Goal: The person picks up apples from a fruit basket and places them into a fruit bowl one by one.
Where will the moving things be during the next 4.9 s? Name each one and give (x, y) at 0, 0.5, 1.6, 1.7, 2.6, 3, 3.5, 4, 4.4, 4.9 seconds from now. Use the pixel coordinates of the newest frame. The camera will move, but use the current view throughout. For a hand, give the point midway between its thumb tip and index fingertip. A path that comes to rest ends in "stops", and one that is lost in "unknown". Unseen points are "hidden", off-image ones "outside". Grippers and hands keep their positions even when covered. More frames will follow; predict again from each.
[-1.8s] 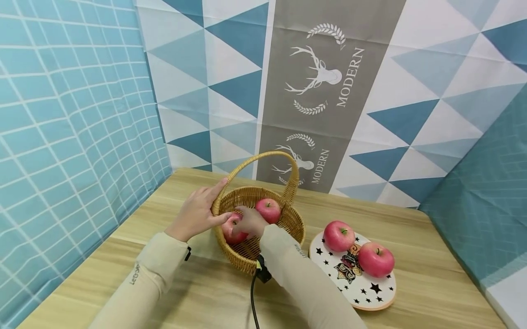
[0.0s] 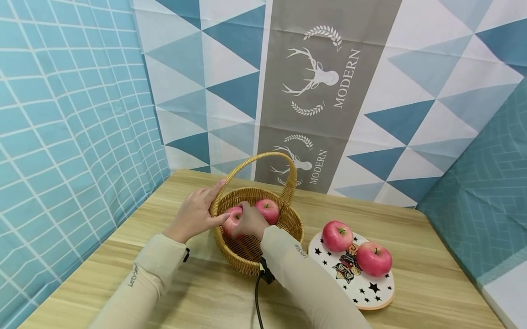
pinkish-red apple: (236, 222) (234, 226) (258, 221) (260, 221) (292, 221) (310, 224) (325, 233) (327, 249) (328, 259) (329, 260)
right hand: (230, 223) (228, 227) (253, 224) (255, 224) (290, 223) (308, 227) (324, 236) (324, 253) (325, 261) (324, 263)

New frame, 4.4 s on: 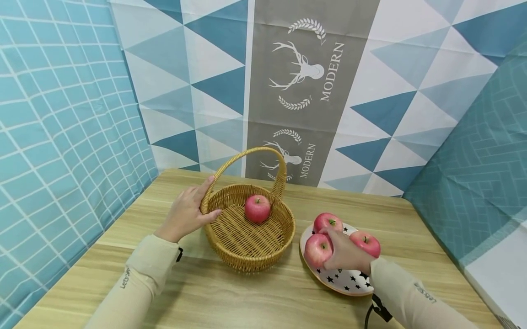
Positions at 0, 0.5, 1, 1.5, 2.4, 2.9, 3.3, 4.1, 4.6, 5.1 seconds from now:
right hand: (316, 253) (316, 255) (321, 250) (321, 240) (304, 219) (296, 202) (278, 196) (254, 190) (252, 194) (249, 201)

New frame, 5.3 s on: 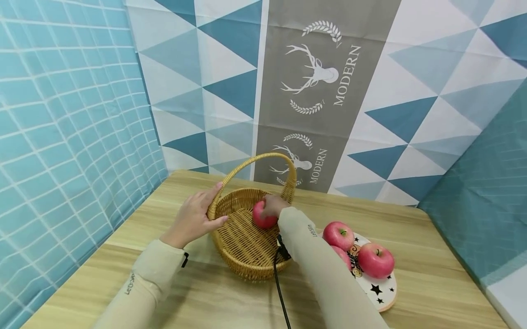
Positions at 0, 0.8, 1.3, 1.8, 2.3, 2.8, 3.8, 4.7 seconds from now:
red apple: (264, 215) (264, 215) (264, 215) (264, 214) (266, 207) (281, 214) (341, 239) (371, 280)
right hand: (257, 209) (256, 213) (254, 215) (253, 215) (256, 206) (272, 213) (339, 241) (365, 282)

